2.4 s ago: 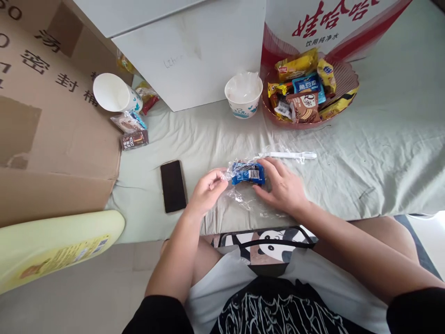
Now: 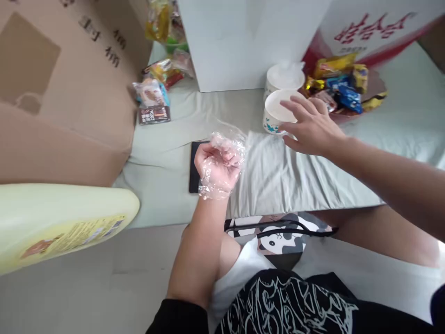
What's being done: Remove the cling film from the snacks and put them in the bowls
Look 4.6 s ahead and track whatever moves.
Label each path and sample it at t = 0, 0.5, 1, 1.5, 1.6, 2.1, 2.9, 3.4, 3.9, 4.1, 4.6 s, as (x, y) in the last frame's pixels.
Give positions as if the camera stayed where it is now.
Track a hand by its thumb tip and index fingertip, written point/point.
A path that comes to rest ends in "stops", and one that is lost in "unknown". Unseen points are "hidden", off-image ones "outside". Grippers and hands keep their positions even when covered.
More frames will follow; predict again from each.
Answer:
clear cling film sheet: (224, 165) (286, 176) (303, 158) (304, 153) (298, 154) (294, 156) (282, 137) (310, 134) (306, 143) (343, 164) (323, 192)
left hand: (213, 134)/(215, 149) (266, 143)/(271, 146) (291, 148)/(275, 139) (306, 154)/(290, 145) (298, 149)/(291, 154) (280, 149)/(278, 158) (256, 132)/(255, 144) (267, 137)/(251, 126) (265, 145)/(254, 150) (276, 148)/(252, 158) (289, 148)/(273, 159)
right hand: (280, 138)/(280, 136) (310, 177)/(306, 176) (327, 141)/(315, 143) (325, 143)/(321, 141) (323, 147)/(316, 138) (312, 153)/(309, 145) (325, 150)/(316, 151) (369, 134)/(356, 132) (353, 144)/(354, 151) (420, 151)/(374, 158) (369, 132)/(339, 137)

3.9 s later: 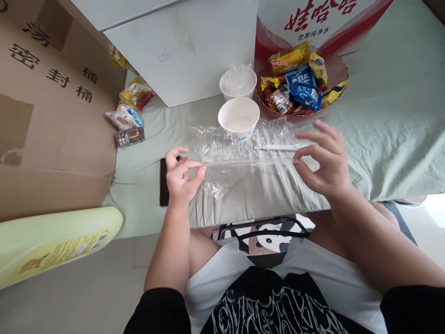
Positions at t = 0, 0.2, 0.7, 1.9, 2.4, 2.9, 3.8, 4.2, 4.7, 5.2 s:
clear cling film sheet: (245, 160) (269, 183) (259, 208) (260, 185) (252, 170) (249, 178) (247, 168) (237, 165) hidden hidden
left hand: (207, 165)/(199, 170) (208, 172)/(194, 180) (223, 169)/(216, 178) (219, 161)/(230, 174) (241, 173)/(239, 170) (230, 163)/(224, 171) (243, 170)/(243, 170) (231, 167)/(222, 163) (245, 127)/(254, 115) (231, 87)/(226, 85)
right hand: (288, 157)/(295, 162) (329, 171)/(308, 171) (295, 147)/(279, 149) (276, 155)/(268, 152) (262, 168)/(262, 155) (271, 161)/(273, 171) (265, 173)/(267, 162) (264, 166)/(268, 164) (297, 137)/(297, 137) (315, 126)/(315, 127)

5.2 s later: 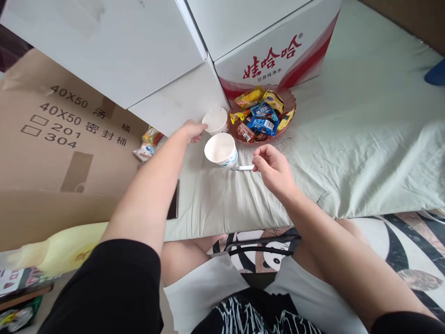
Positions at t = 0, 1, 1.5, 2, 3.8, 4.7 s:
white paper bowl stuffed with film: (215, 121) (349, 112) (372, 74) (346, 33) stops
dark brown chocolate snack bars: (147, 166) (147, 166) (147, 166) (147, 166) (198, 184) (216, 192)
clear cling film sheet: (147, 166) (147, 166) (147, 166) (147, 166) (204, 179) (219, 189)
left hand: (208, 126)/(203, 126) (322, 92)/(321, 99) (319, 164)/(321, 156) (324, 166)/(323, 160) (172, 192)/(180, 189) (208, 195)/(204, 201)
right hand: (254, 157)/(255, 158) (353, 115)/(375, 101) (375, 86)/(403, 67) (343, 73)/(343, 79) (184, 200)/(187, 192) outside

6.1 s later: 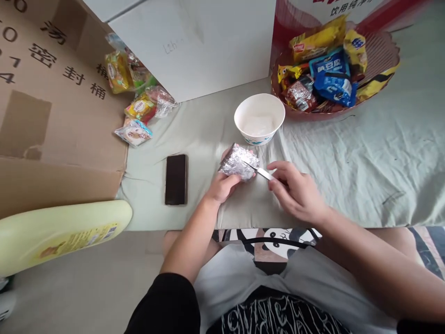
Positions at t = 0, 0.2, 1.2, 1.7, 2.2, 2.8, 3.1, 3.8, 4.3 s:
dark brown chocolate snack bars: (240, 162) (235, 163) (252, 168) (252, 179) (258, 173) (258, 173) (266, 171) (276, 178) (283, 170)
clear cling film sheet: (240, 162) (234, 164) (251, 165) (241, 175) (264, 168) (270, 177) (267, 187) (264, 191) (254, 200)
white utility knife: (266, 173) (253, 177) (305, 160) stops
left hand: (245, 176)/(249, 159) (235, 176)/(242, 159) (243, 164)/(241, 157) (221, 168)/(217, 169) (236, 170)/(236, 168) (255, 207)/(250, 215) (257, 183)/(256, 166) (246, 176)/(243, 187) (241, 181)/(242, 191)
right hand: (268, 179)/(261, 172) (262, 182)/(258, 178) (260, 182)/(257, 164) (263, 175)/(258, 174) (310, 160)/(303, 163) (287, 185)/(287, 188) (290, 181)/(267, 173) (284, 196)/(289, 194) (274, 184)/(276, 169)

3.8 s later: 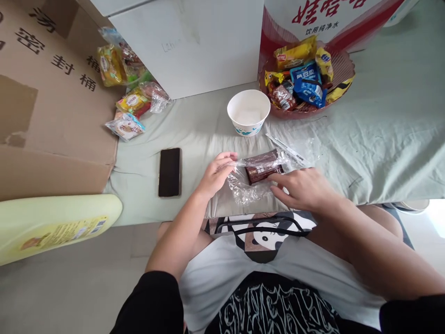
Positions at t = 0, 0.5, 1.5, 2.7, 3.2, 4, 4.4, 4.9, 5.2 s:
dark brown chocolate snack bars: (264, 167) (269, 160) (308, 72) stops
clear cling film sheet: (253, 178) (244, 182) (235, 159) (241, 153) (241, 142) (238, 148) (230, 161) (241, 183) (236, 186)
left hand: (237, 165)/(234, 176) (234, 164)/(234, 176) (213, 151)/(208, 151) (215, 176)/(200, 173) (200, 154)/(190, 151) (202, 157)/(199, 147) (203, 156)/(202, 146) (234, 168)/(235, 156) (231, 164)/(215, 143)
right hand: (270, 182)/(274, 182) (262, 170)/(263, 159) (262, 187)/(250, 174) (273, 164)/(275, 165) (289, 134)/(295, 130) (272, 153)/(270, 142) (258, 177)/(262, 185) (247, 183)/(246, 155) (247, 183)/(249, 186)

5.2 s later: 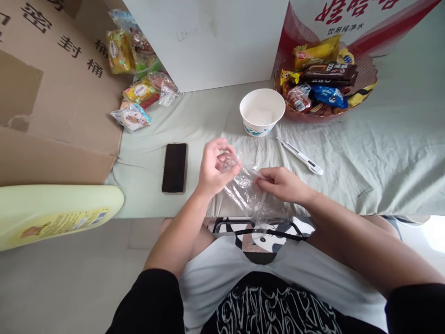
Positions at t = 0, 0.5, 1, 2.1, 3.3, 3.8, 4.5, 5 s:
clear cling film sheet: (245, 187) (251, 166) (253, 166) (257, 167) hidden hidden hidden hidden
film-wrapped white and blue snack pack: (131, 116) (131, 116) (131, 116) (131, 116) (131, 116) (131, 116) (129, 125) (208, 147)
left hand: (242, 165)/(227, 141) (246, 160)/(246, 158) (237, 157)/(236, 161) (236, 157)/(237, 160) (265, 120)/(273, 110) (220, 143)/(209, 156) (140, 150)/(133, 168) (169, 138)/(168, 153)
right hand: (255, 185)/(257, 188) (258, 165)/(259, 160) (268, 161)/(271, 163) (280, 154)/(277, 159) (313, 132)/(304, 136) (277, 161)/(283, 158) (138, 133)/(126, 117) (197, 139)/(207, 143)

